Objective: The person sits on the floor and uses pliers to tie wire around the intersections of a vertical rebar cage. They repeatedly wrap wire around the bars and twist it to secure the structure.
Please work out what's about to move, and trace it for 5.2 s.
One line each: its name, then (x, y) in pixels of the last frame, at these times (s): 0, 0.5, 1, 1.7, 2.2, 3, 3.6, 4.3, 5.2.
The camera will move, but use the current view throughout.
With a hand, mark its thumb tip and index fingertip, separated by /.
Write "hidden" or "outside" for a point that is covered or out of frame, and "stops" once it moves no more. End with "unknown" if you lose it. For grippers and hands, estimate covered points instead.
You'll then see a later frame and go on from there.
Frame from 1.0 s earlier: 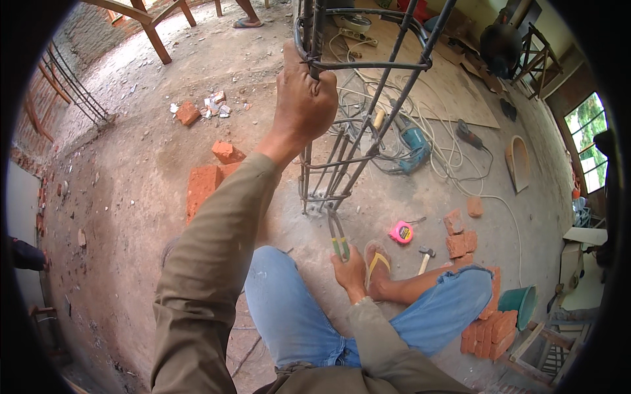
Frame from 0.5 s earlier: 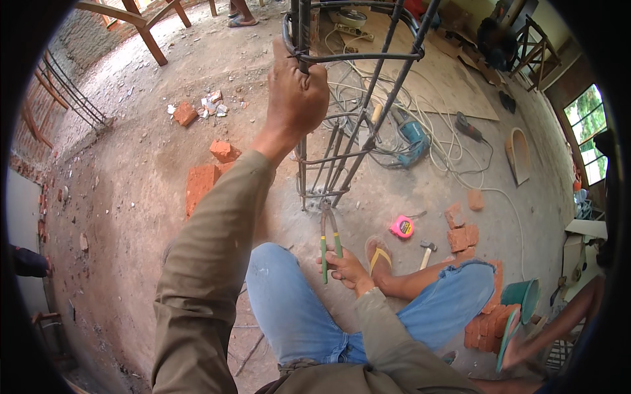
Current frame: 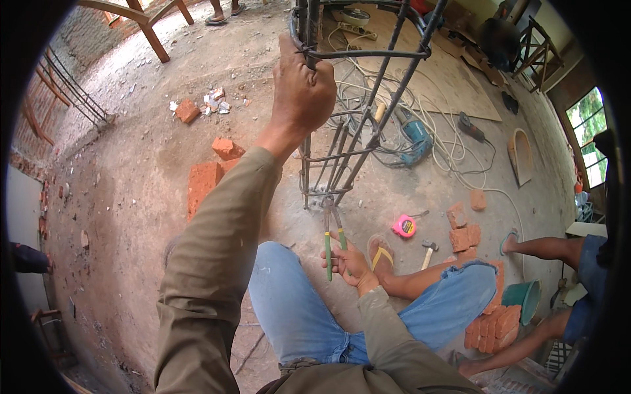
green-handled pliers: (333, 231) (351, 222) (340, 230) (346, 224) (336, 232) (338, 241) (345, 250) (353, 254) (353, 254)
short piece of tie wire: hidden hidden hidden hidden hidden hidden (307, 245) (318, 229) (367, 114)
left hand: (320, 63)/(323, 63) (321, 58)/(311, 47) (321, 57)/(320, 44) (320, 58)/(316, 47) (319, 61)/(317, 55) (328, 60)/(323, 58) (270, 220)/(267, 211) (262, 238)/(259, 232) (308, 135)/(300, 109)
right hand: (333, 249)/(329, 237) (360, 242)/(364, 221) (335, 244)/(332, 247) (345, 242)/(360, 234) (327, 251)/(336, 247) (340, 258)/(340, 255) (340, 264)/(348, 260) (319, 239)/(321, 241) (345, 133)/(348, 131)

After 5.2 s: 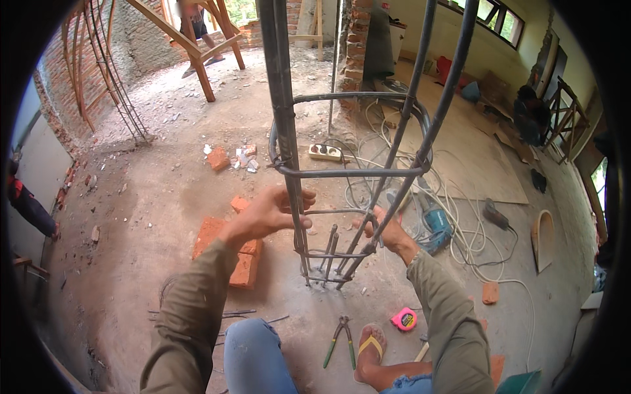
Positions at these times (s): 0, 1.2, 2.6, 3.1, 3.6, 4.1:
short piece of tie wire: (373, 214) (337, 199) (338, 198) (337, 192) (324, 205) (317, 206)
left hand: (308, 226)/(309, 196) (323, 229)/(298, 211) (259, 237)/(256, 215) (301, 207)/(304, 194) (278, 207)/(282, 200) (301, 204)/(302, 201)
right hand: (355, 224)/(359, 221) (330, 240)/(319, 207) (318, 237)/(319, 206) (317, 236)/(322, 209) (317, 243)/(313, 221) (318, 244)/(295, 223)

